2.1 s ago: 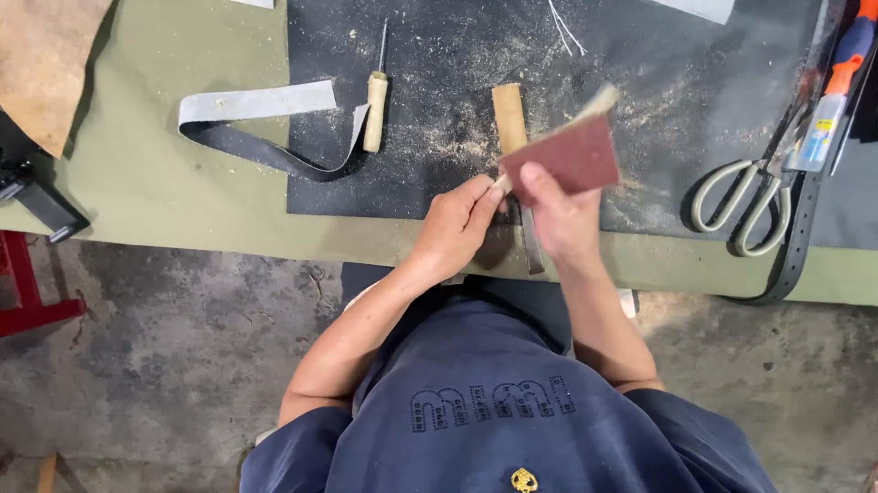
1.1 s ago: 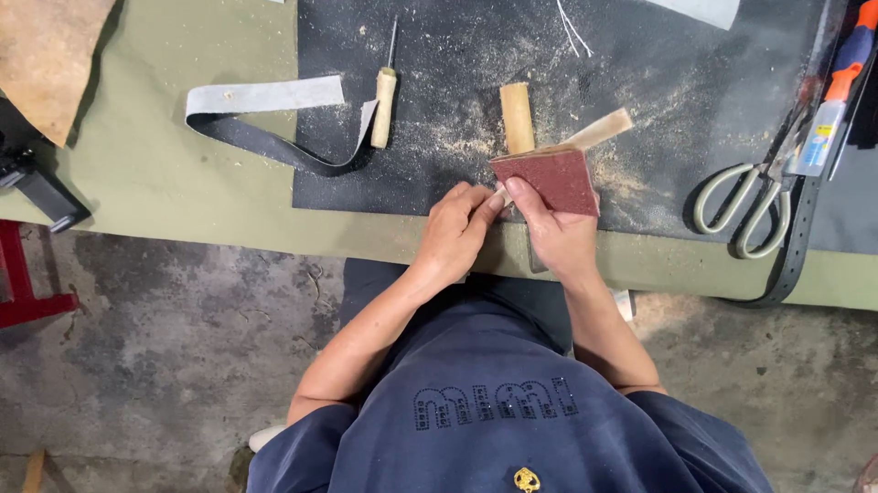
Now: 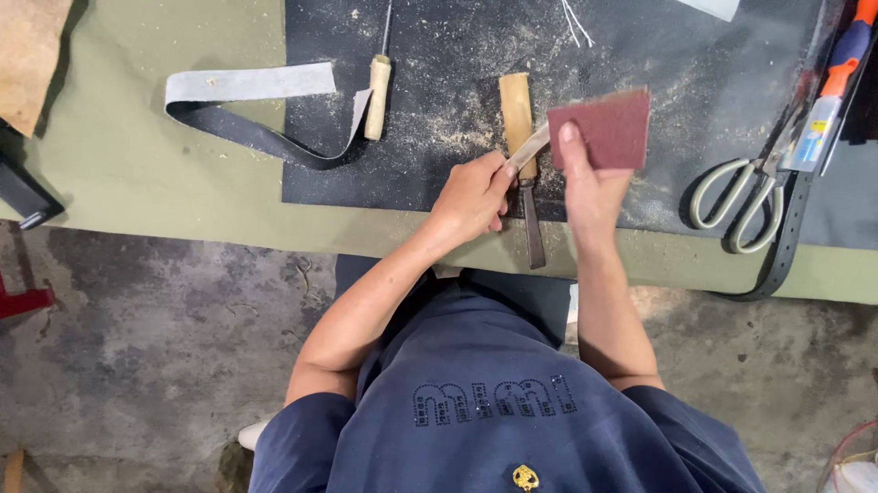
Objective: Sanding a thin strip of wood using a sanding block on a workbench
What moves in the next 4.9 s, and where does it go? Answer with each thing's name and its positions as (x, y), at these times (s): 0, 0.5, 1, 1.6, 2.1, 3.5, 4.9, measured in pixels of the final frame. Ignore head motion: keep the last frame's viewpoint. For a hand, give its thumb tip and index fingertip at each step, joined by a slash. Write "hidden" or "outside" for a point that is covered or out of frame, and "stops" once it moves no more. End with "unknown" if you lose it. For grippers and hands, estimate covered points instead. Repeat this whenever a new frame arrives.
dark red sanding block: (601, 131) (576, 154) (574, 129) (573, 155) (578, 119) (667, 106) (708, 105)
thin pale wood strip: (530, 148) (525, 149) (517, 160) (524, 149) (519, 149) (543, 167) (557, 135)
left hand: (508, 169)/(510, 190) (502, 169)/(503, 180) (503, 170)/(503, 181) (499, 165)/(498, 181) (495, 163)/(499, 179) (512, 200)/(520, 215) (522, 170)/(533, 188)
right hand: (572, 127)/(581, 117) (532, 155)/(556, 141) (538, 129)/(553, 118) (543, 146)/(556, 132) (542, 131)/(554, 118) (635, 89)/(655, 77) (677, 80)/(676, 72)

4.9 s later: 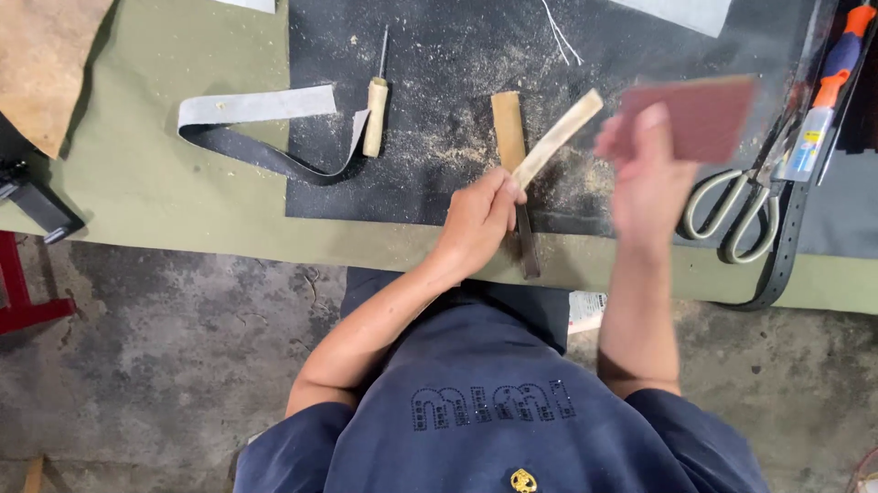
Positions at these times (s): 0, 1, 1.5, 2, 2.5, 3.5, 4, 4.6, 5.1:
dark red sanding block: (687, 120) (607, 132) (626, 125) (583, 170) (663, 139) (578, 188) (621, 143) (670, 119) (585, 170)
thin pale wood strip: (543, 151) (539, 160) (552, 151) (554, 136) (523, 141) (554, 171) (503, 159) (508, 179) (523, 175)
left hand: (510, 185)/(522, 202) (521, 188)/(522, 203) (518, 194)/(523, 208) (502, 192)/(509, 202) (477, 198)/(489, 208) (506, 209)/(504, 220) (469, 201)/(478, 223) (478, 213)/(480, 238) (503, 208)/(516, 221)
right hand: (657, 97)/(655, 89) (578, 128)/(606, 98) (594, 113)/(619, 90) (548, 163)/(566, 139) (651, 124)/(630, 115) (540, 198)/(551, 183) (579, 152)/(589, 128) (641, 107)/(635, 87) (551, 172)/(574, 149)

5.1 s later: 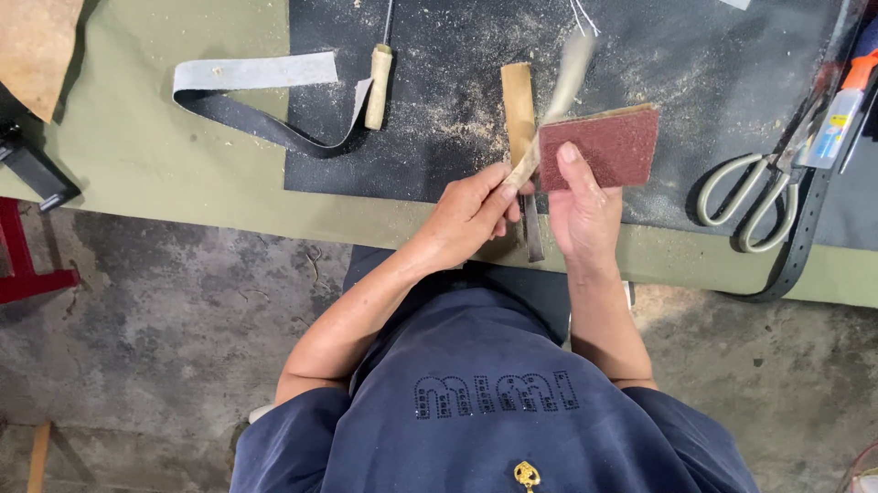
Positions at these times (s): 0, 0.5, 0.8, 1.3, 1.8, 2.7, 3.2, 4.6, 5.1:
dark red sanding block: (599, 148) (613, 129) (571, 157) (601, 135) (617, 121) (700, 99) (590, 171) (601, 135) (547, 156)
thin pale wood strip: (534, 151) (545, 134) (568, 123) (575, 105) (592, 88) (510, 134) (583, 117) (545, 144) (552, 123)
left hand: (511, 185)/(524, 200) (500, 171)/(511, 195) (505, 179)/(506, 195) (508, 174)/(514, 192) (506, 178)/(513, 192) (478, 185)/(490, 201) (520, 184)/(519, 191) (499, 193)/(504, 202) (488, 189)/(493, 203)
right hand: (563, 149)/(589, 124) (570, 125)/(611, 99) (532, 157)/(555, 128) (562, 126)/(599, 97) (579, 104)/(618, 84) (668, 91)/(666, 59) (550, 171)/(562, 152) (566, 122)/(591, 108) (508, 163)/(533, 136)

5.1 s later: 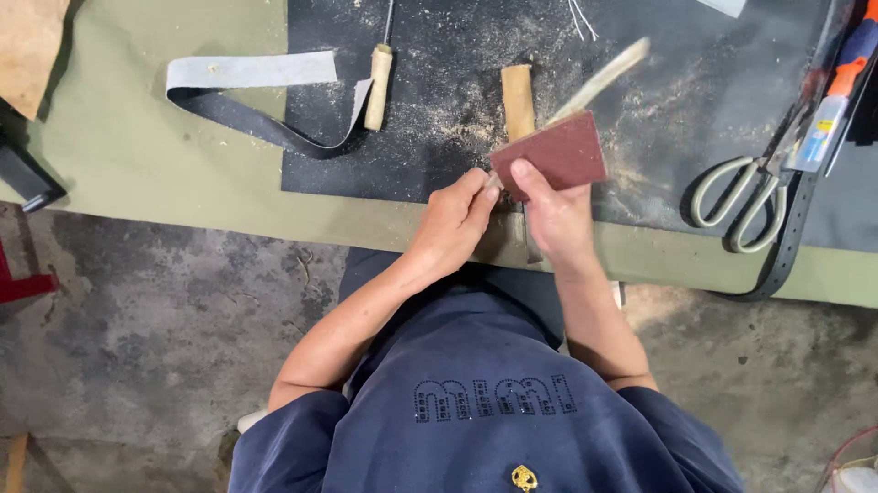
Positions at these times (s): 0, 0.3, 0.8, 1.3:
dark red sanding block: (549, 156) (640, 93) (542, 161) (716, 89)
thin pale wood strip: (553, 123) (519, 155) (556, 129) (476, 146)
left hand: (489, 189)/(493, 203) (466, 212)/(467, 227) (483, 195)/(477, 211) (423, 217)/(426, 233)
right hand: (510, 162)/(535, 136) (607, 87)/(634, 67) (509, 167)/(517, 156) (680, 73)/(701, 60)

